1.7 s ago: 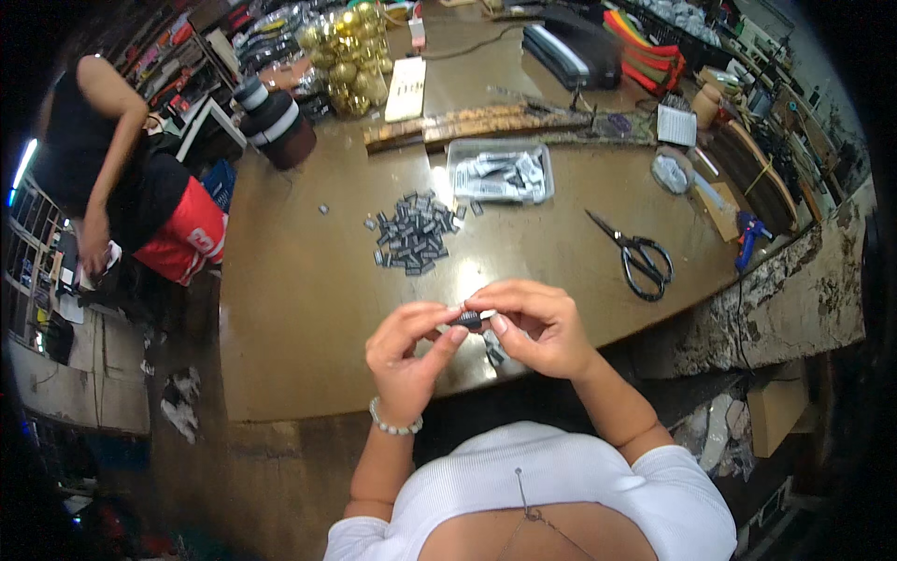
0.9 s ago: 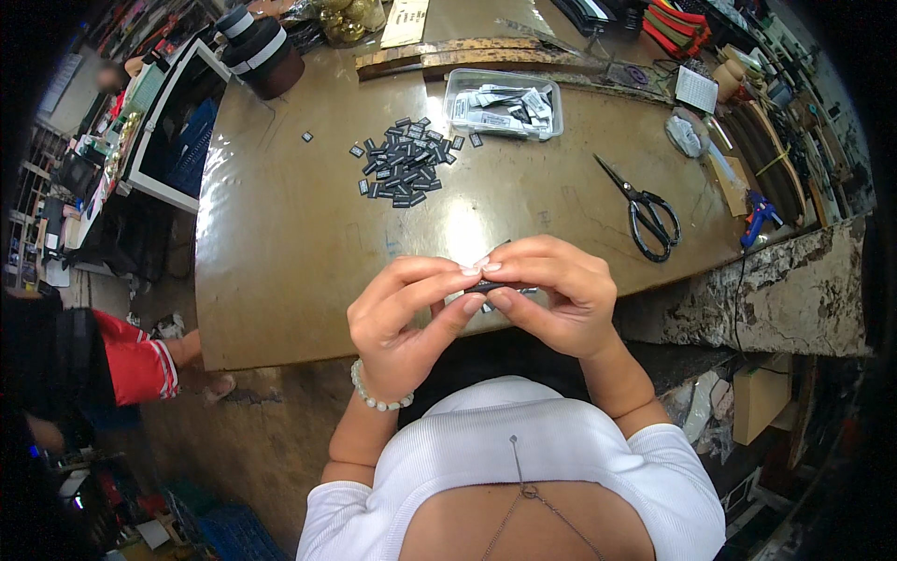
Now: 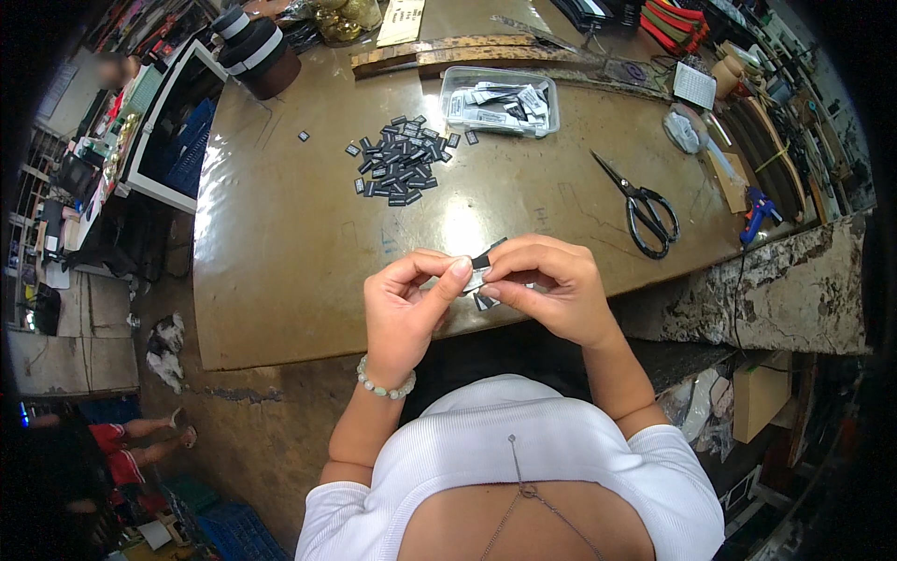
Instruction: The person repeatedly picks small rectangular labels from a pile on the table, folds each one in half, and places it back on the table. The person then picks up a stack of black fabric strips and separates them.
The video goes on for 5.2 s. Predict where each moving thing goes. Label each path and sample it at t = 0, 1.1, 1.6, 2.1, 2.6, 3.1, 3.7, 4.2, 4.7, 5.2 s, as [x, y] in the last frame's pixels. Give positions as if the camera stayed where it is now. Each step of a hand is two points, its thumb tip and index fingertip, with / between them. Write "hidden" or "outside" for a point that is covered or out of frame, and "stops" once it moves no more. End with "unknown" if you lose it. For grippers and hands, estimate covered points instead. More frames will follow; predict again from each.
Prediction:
black and white fabric label: hidden hidden hidden hidden hidden [501, 251] [501, 237] [505, 238] [489, 260] [498, 279]
black and white fabric label: hidden hidden hidden hidden hidden [484, 261] [461, 264] [444, 253] [433, 272] [442, 301]
left hand: [459, 268]/[461, 265] [474, 274]/[467, 247] [473, 269]/[450, 221] [481, 269]/[479, 255] [484, 271]/[472, 256] [490, 273]/[485, 255] [501, 266]/[486, 230] [456, 242]/[478, 240] [475, 252]/[474, 245] [491, 289]/[483, 265]
right hand: [493, 291]/[491, 273] [499, 270]/[507, 249] [493, 270]/[484, 263] [490, 280]/[480, 272] [507, 249]/[500, 237] [514, 248]/[518, 241] [516, 243]/[517, 232] [520, 238]/[522, 209] [506, 268]/[499, 250] [516, 288]/[506, 259]

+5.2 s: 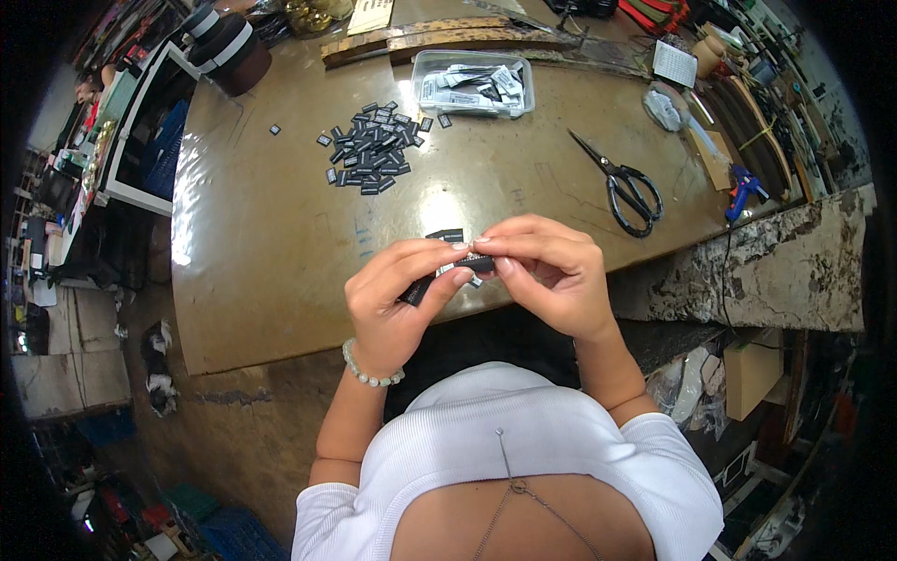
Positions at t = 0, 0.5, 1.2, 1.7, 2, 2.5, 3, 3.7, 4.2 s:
black and white fabric label: [474, 262] [472, 274] [472, 271] [476, 264] [476, 262] [473, 261] [442, 264] hidden hidden
black and white fabric label: [416, 289] [422, 309] [414, 293] [418, 299] [419, 298] [418, 293] [409, 293] [404, 234] [415, 262]
left hand: [467, 273]/[457, 248] [472, 287]/[461, 261] [454, 271]/[453, 261] [465, 282]/[460, 255] [465, 279]/[458, 253] [461, 267]/[455, 245] [445, 277]/[434, 239] [405, 240]/[405, 238] [419, 267]/[392, 274]
right hand: [494, 271]/[480, 241] [486, 283]/[481, 257] [491, 282]/[486, 267] [492, 276]/[495, 259] [492, 274]/[504, 254] [488, 268]/[484, 249] [450, 270]/[448, 248] outside [591, 468]/[561, 484]

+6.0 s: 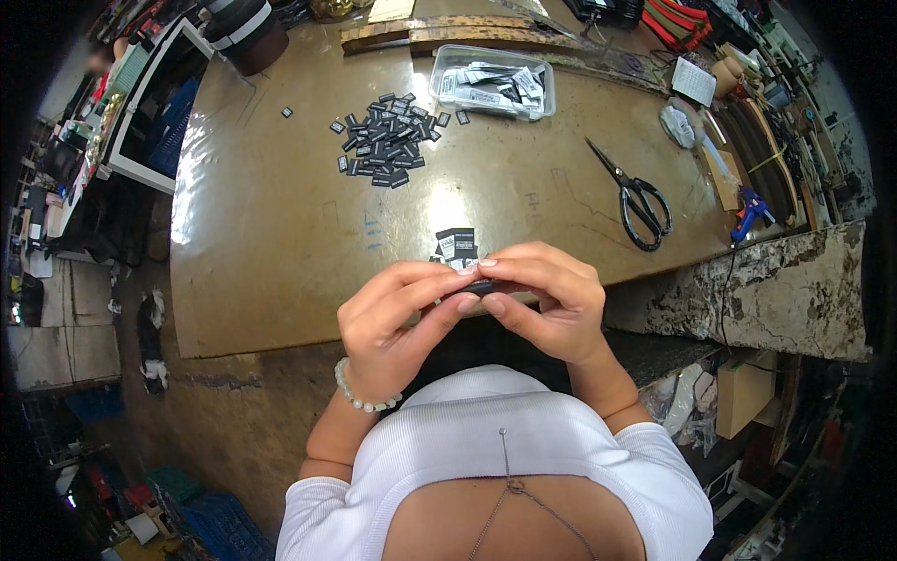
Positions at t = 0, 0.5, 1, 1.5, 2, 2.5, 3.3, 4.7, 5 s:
black and white fabric label: [478, 286] [479, 293] [478, 283] [479, 268] [476, 262] [472, 259] hidden hidden hidden
black and white fabric label: [464, 243] [464, 243] [464, 243] [464, 243] [464, 243] [464, 243] [464, 243] [476, 263] [488, 281]
left hand: [468, 298]/[465, 268] [466, 290]/[465, 276] [465, 283]/[467, 266] [477, 286]/[470, 253] [470, 280]/[466, 251] [466, 272]/[453, 232] [403, 193]/[381, 148] [456, 258]/[461, 252] [481, 284]/[483, 263]
right hand: [486, 299]/[483, 269] [489, 290]/[485, 272] [494, 292]/[492, 279] [496, 282]/[497, 266] [489, 275]/[498, 259] [487, 267]/[497, 253] [481, 238]/[477, 216] [497, 270]/[488, 252] [504, 283]/[497, 269]

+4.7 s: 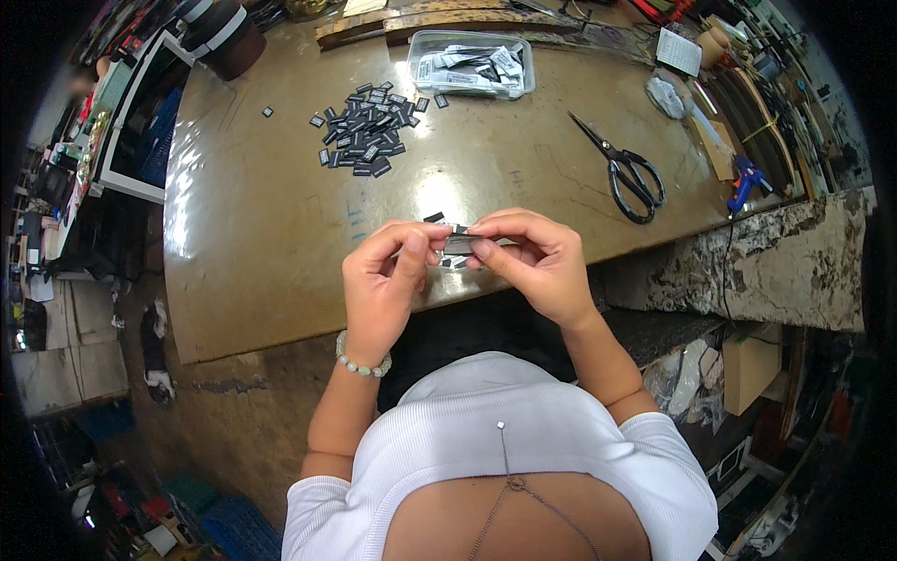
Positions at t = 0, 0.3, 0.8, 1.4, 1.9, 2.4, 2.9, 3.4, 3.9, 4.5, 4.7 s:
black and white fabric label: [457, 244] [469, 261] [470, 288] [467, 295] [452, 277] [456, 256] [457, 252] [459, 253] [457, 253] hidden hidden
left hand: [436, 240]/[442, 234] [463, 265]/[463, 243] [463, 302]/[453, 279] [459, 305]/[456, 285] [438, 269]/[441, 267] [451, 275]/[447, 250] [448, 268]/[442, 244] [446, 267]/[443, 247] [447, 267]/[443, 251] [378, 159]/[365, 146] [419, 226]/[410, 209]
right hand: [480, 250]/[470, 232] [487, 263]/[478, 248] [477, 303]/[473, 270] [473, 305]/[473, 282] [471, 292]/[463, 274] [473, 269]/[476, 254] [471, 262]/[481, 248] [472, 262]/[475, 240] [464, 265]/[453, 263] [443, 222]/[442, 208] [447, 226]/[447, 216]

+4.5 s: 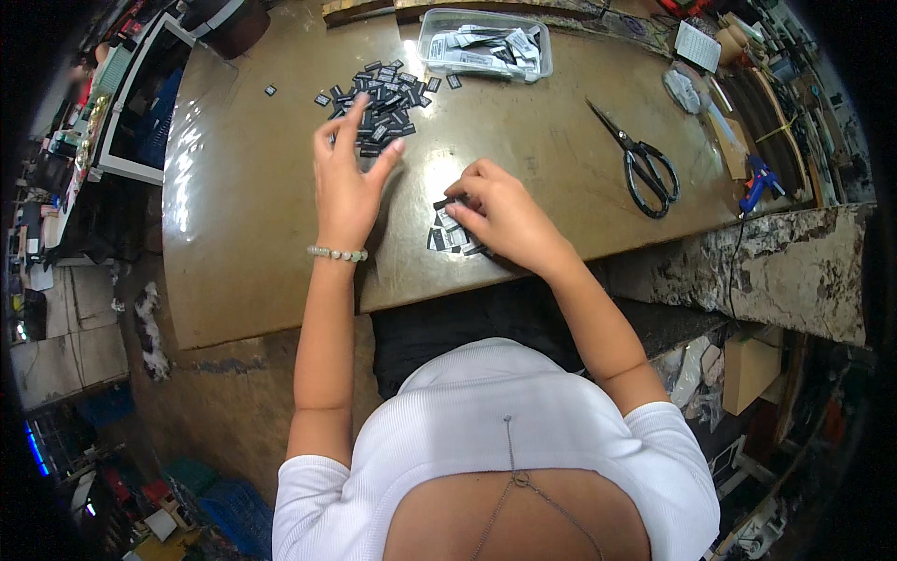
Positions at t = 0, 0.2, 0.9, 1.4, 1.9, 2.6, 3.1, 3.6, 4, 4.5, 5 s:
black and white fabric label: [447, 212] [449, 214] [462, 220] [475, 231] [475, 236] [471, 248] [474, 266] [474, 269] [476, 258] [475, 243] [473, 241]
left hand: [387, 139]/[374, 126] [428, 210]/[420, 193] [444, 214]/[445, 217] [409, 210]/[425, 207] [456, 235]/[454, 218] [457, 254]/[454, 226] [462, 277]/[456, 247] [458, 258]/[448, 254] [456, 253]/[455, 248] [464, 260]/[458, 231] [462, 258]/[456, 229]
right hand: [453, 207]/[453, 192] [458, 212]/[457, 201] [473, 219]/[470, 208] [489, 232]/[488, 202] [496, 242]/[484, 219] [491, 254]/[481, 232] [481, 278]/[478, 246] [483, 270]/[474, 248] [490, 273]/[484, 250] [491, 256]/[496, 232] [487, 252]/[499, 235]

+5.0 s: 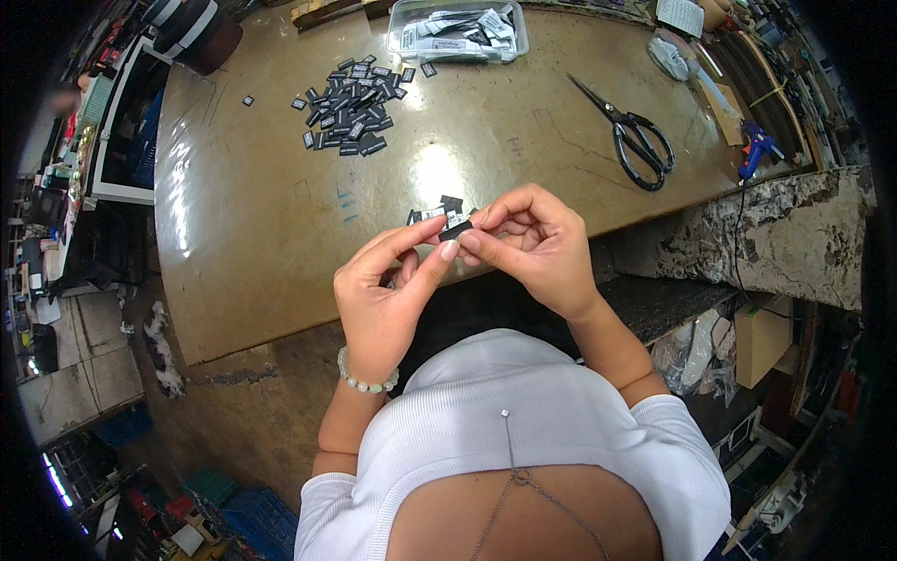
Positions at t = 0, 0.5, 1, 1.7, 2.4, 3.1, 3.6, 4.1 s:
black and white fabric label: [454, 231] [452, 228] [398, 175] hidden hidden hidden hidden hidden
black and white fabric label: hidden hidden hidden [426, 229] [429, 231] [448, 261] [454, 263] [439, 241]
left hand: [446, 250]/[438, 221] [444, 243]/[420, 196] [389, 237]/[373, 183] [418, 249]/[403, 218] [408, 236]/[410, 225] [441, 277]/[428, 251] [447, 272]/[436, 257] [426, 232]/[428, 231]
right hand: [472, 241]/[483, 223] [465, 240]/[457, 233] [400, 172]/[400, 174] [425, 245]/[417, 242] [452, 242]/[434, 225] [460, 267]/[447, 239] [464, 269]/[453, 245] [465, 247]/[454, 234]

